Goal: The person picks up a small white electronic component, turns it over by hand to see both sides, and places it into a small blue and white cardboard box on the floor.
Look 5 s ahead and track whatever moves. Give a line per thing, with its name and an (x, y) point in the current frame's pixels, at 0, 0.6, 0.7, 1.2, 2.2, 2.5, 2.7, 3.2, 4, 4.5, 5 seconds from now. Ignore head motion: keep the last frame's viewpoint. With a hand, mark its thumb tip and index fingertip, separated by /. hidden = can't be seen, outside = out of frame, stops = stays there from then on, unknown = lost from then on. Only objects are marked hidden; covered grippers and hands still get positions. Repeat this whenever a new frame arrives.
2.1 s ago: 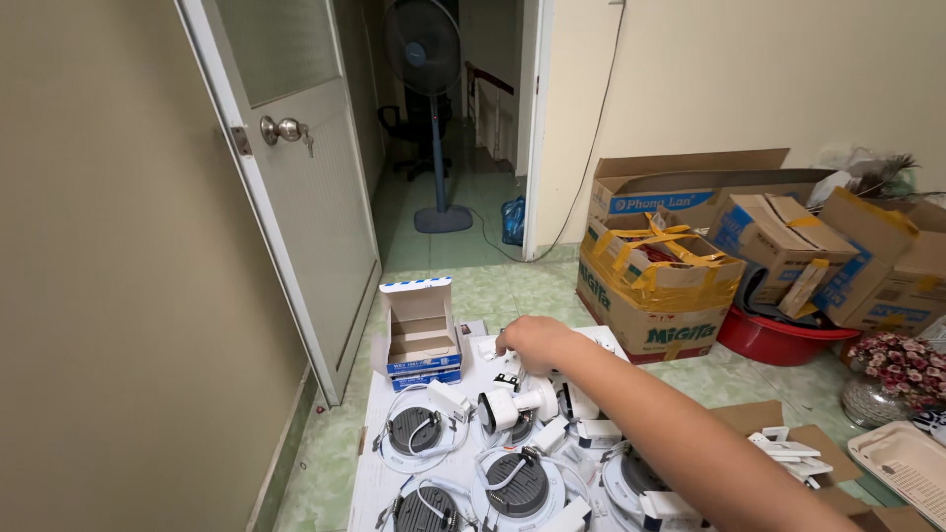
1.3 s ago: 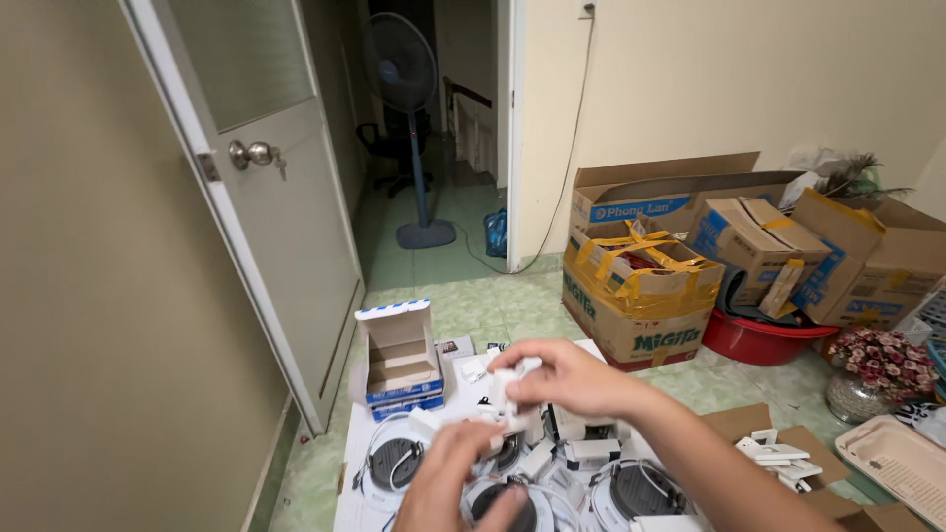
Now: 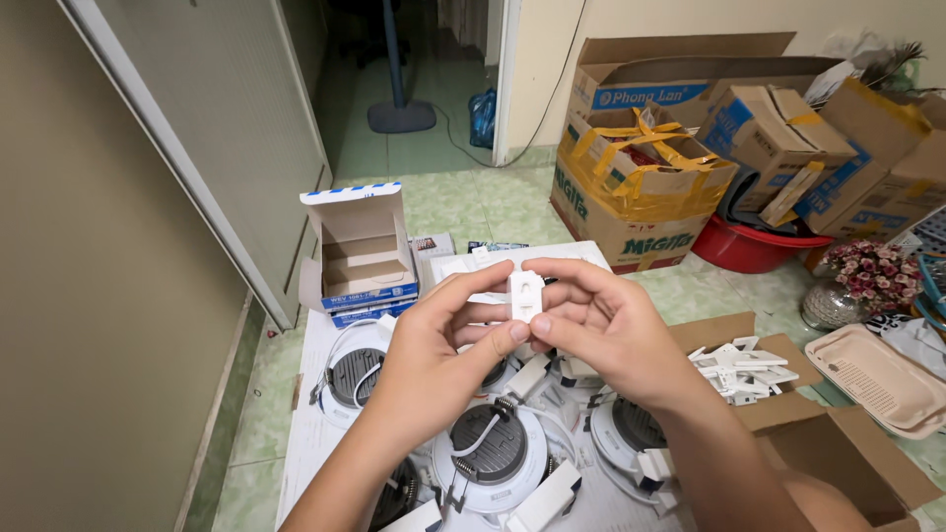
small white socket module: (526, 296) (526, 305) (525, 305) (523, 311) (530, 307) (523, 311) (522, 312) (525, 313) (524, 315) (550, 319) (526, 312)
left hand: (521, 330)/(513, 266) (523, 338)/(514, 278) (524, 341)/(509, 280) (524, 343)/(515, 297) (532, 348)/(512, 279) (529, 348)/(514, 279) (527, 348)/(513, 282) (529, 350)/(517, 286) (531, 350)/(520, 294) (562, 357)/(554, 292) (534, 345)/(521, 283)
right hand: (534, 327)/(523, 271) (532, 334)/(518, 281) (530, 334)/(519, 281) (537, 338)/(522, 282) (533, 339)/(529, 282) (530, 349)/(525, 281) (533, 349)/(525, 282) (536, 335)/(522, 303) (549, 339)/(524, 302) (562, 324)/(533, 302) (538, 350)/(525, 286)

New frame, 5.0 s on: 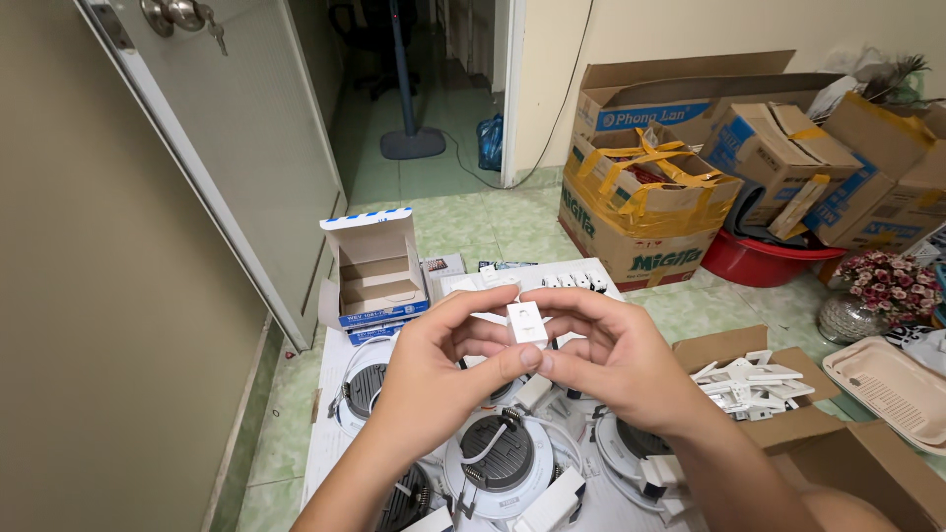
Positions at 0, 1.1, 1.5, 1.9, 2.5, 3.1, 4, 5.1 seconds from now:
left hand: (533, 353)/(520, 297) (542, 359)/(530, 297) (543, 355)/(519, 292) (532, 349)/(513, 299) (523, 343)/(518, 296) (513, 341)/(518, 299) (528, 344)/(517, 307) (522, 339)/(518, 302)

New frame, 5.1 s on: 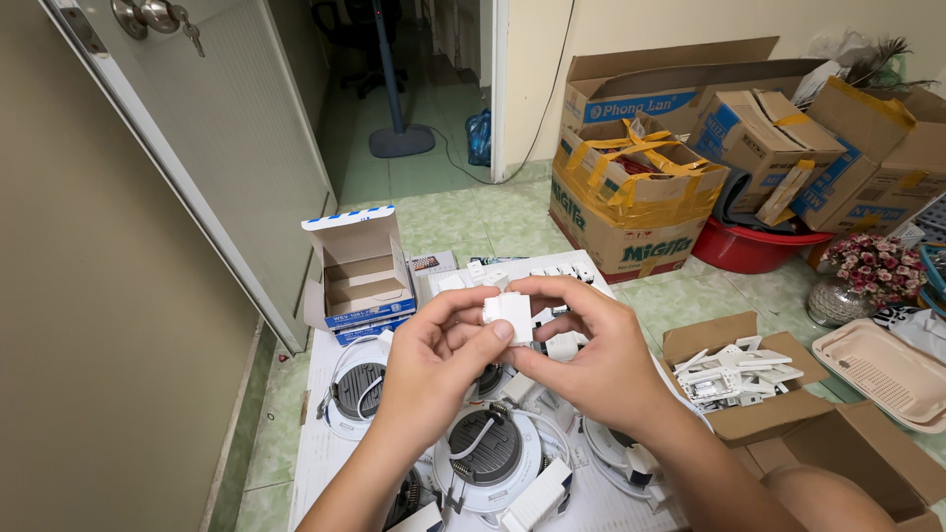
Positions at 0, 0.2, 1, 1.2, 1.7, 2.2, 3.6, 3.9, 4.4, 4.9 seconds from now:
small white socket module: (508, 316) (508, 317) (509, 320) (508, 320) (495, 333) (353, 277) (332, 278) stops
left hand: (505, 332)/(501, 295) (503, 329)/(499, 294) (490, 325)/(512, 292) (490, 325)/(514, 295) (476, 329)/(489, 300) (332, 309)/(315, 299) (319, 315)/(326, 309) (321, 316)/(327, 310) (314, 314)/(318, 308) (330, 307)/(314, 308)
right hand: (507, 347)/(507, 289) (503, 347)/(507, 288) (501, 354)/(514, 292) (503, 356)/(517, 296) (501, 355)/(496, 309) (364, 297)/(354, 261) (339, 270)/(350, 278) (343, 259)/(351, 268) (453, 246)/(454, 246) (476, 282)/(471, 265)

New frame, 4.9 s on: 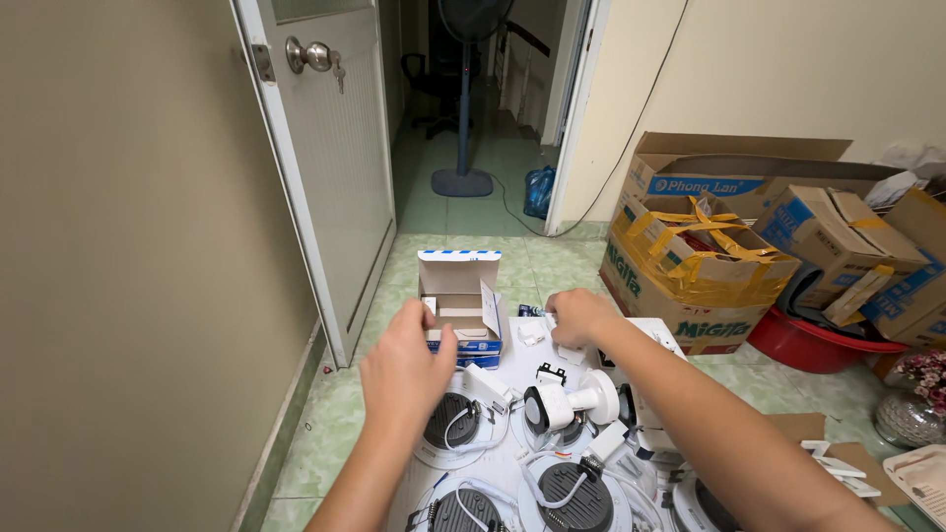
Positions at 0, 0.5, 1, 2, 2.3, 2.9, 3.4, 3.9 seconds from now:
small white socket module: (557, 319) (591, 357) (645, 349) (633, 362) (634, 366) (641, 372) (643, 364) (639, 363)
left hand: (443, 334)/(428, 333) (560, 403)/(552, 343) (650, 383)/(648, 319) (631, 393)/(616, 329) (643, 394)/(632, 347) (646, 407)/(631, 338) (632, 396)/(614, 342) (630, 389)/(621, 341)
right hand: (557, 332)/(550, 314) (585, 384)/(578, 342) (659, 391)/(648, 328) (635, 393)/(630, 341) (641, 396)/(631, 345) (649, 385)/(629, 348) (642, 400)/(637, 335) (644, 384)/(629, 341)

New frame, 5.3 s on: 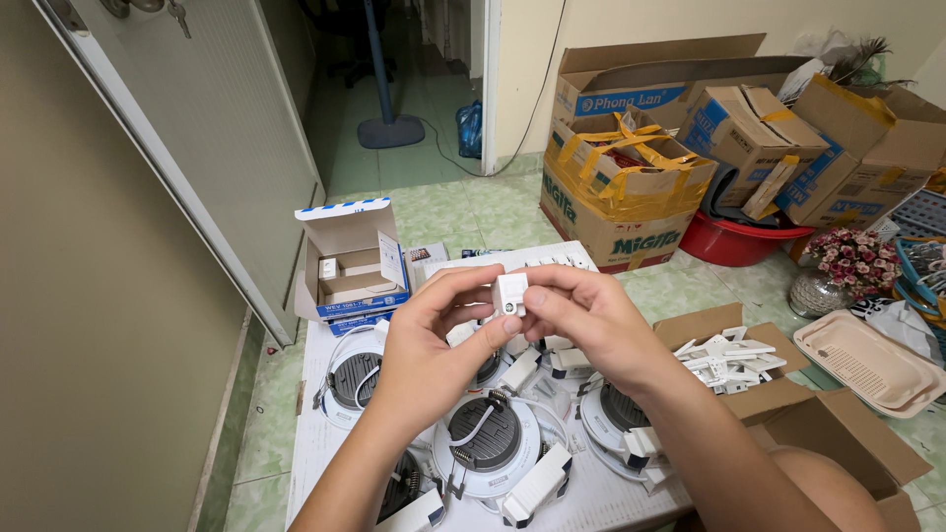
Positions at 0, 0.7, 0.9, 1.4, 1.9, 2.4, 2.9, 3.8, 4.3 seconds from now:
left hand: (518, 321)/(500, 269) (514, 318)/(491, 264) (515, 319)/(497, 263) (517, 327)/(502, 264) (517, 327)/(495, 269) (500, 317)/(487, 272) (497, 314)/(487, 286) (497, 315)/(485, 279) (509, 318)/(488, 284)
right hand: (531, 294)/(508, 278) (519, 315)/(507, 265) (517, 324)/(510, 262) (509, 337)/(511, 262) (507, 329)/(513, 268) (507, 332)/(510, 268) (501, 337)/(512, 272) (498, 334)/(505, 270) (499, 327)/(507, 271)

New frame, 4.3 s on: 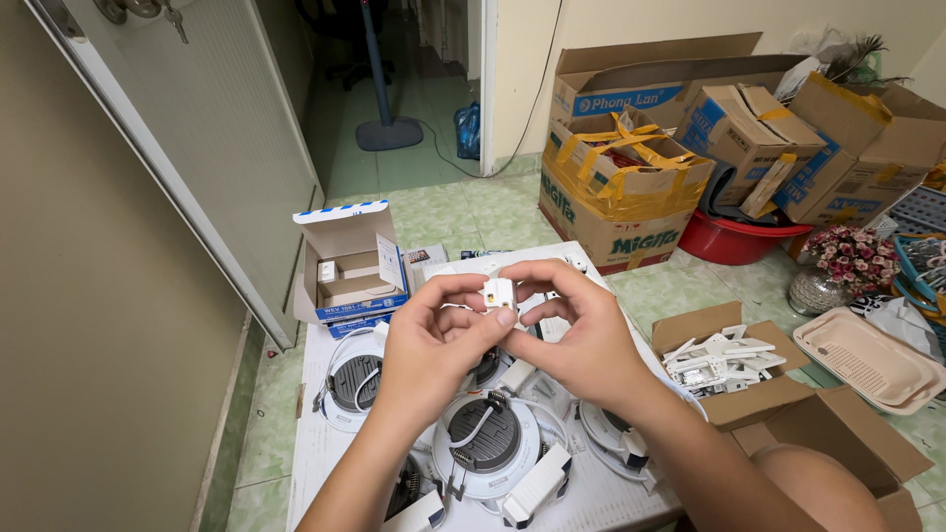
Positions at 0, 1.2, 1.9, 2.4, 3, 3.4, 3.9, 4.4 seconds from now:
small white socket module: (500, 296) (499, 301) (503, 306) (502, 308) (500, 304) (451, 302) (335, 260) (339, 267)
left hand: (506, 319)/(485, 286) (485, 313)/(487, 281) (480, 317)/(493, 283) (491, 316)/(497, 290) (495, 318)/(492, 292) (452, 309)/(448, 293) (312, 290)/(291, 279) (327, 301)/(320, 284)
right hand: (497, 328)/(503, 272) (493, 339)/(500, 271) (495, 341)/(505, 274) (496, 340)/(501, 277) (504, 340)/(502, 281) (460, 327)/(450, 280) (341, 279)/(339, 251) (345, 280)/(346, 264)

